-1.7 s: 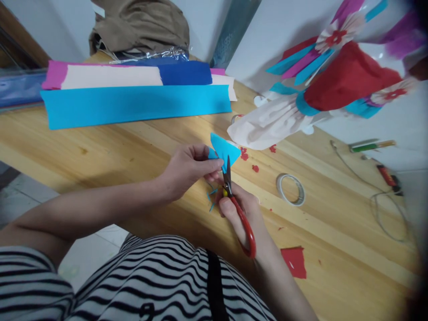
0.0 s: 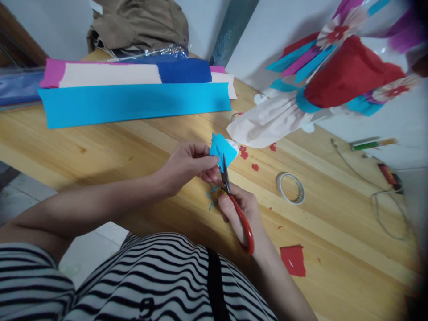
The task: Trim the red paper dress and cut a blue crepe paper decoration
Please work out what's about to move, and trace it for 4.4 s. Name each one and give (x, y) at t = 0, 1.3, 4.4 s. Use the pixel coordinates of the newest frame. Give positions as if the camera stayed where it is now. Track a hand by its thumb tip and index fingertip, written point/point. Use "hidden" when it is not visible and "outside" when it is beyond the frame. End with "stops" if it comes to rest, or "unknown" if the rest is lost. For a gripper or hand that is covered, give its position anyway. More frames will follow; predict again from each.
right hand: (213, 192)/(204, 187) (212, 194)/(206, 198) (213, 195)/(202, 186)

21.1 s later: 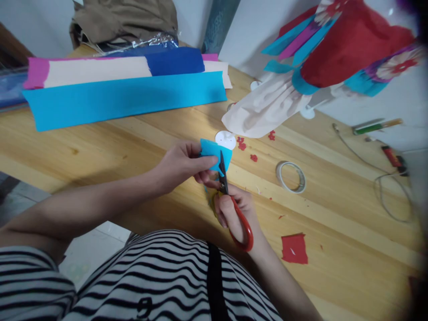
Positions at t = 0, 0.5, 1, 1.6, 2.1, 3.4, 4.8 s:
red and yellow handled scissors: hidden hidden (229, 196) (240, 197) (231, 204) (233, 204) (229, 205)
small folded blue crepe paper: (217, 154) (216, 157) (220, 160) (237, 160) (229, 164) (232, 166) (227, 165)
left hand: (220, 164)/(213, 171) (220, 167)/(211, 174) (227, 168)/(214, 172) (231, 163)/(217, 165) (227, 170)/(219, 167) (228, 170)/(219, 174) (226, 178)/(221, 179)

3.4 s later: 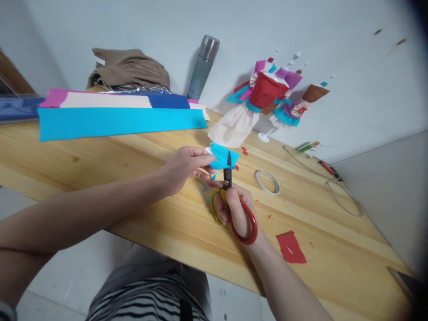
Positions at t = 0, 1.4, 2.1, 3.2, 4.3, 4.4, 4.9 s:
left hand: (221, 159)/(214, 166) (220, 169)/(216, 170) (218, 163)/(216, 169) (220, 164)/(220, 169) (222, 170)/(219, 177) stops
right hand: (227, 186)/(205, 192) (223, 189)/(201, 191) (222, 189)/(201, 191) (221, 191)/(200, 193) (227, 194)/(207, 202) stops

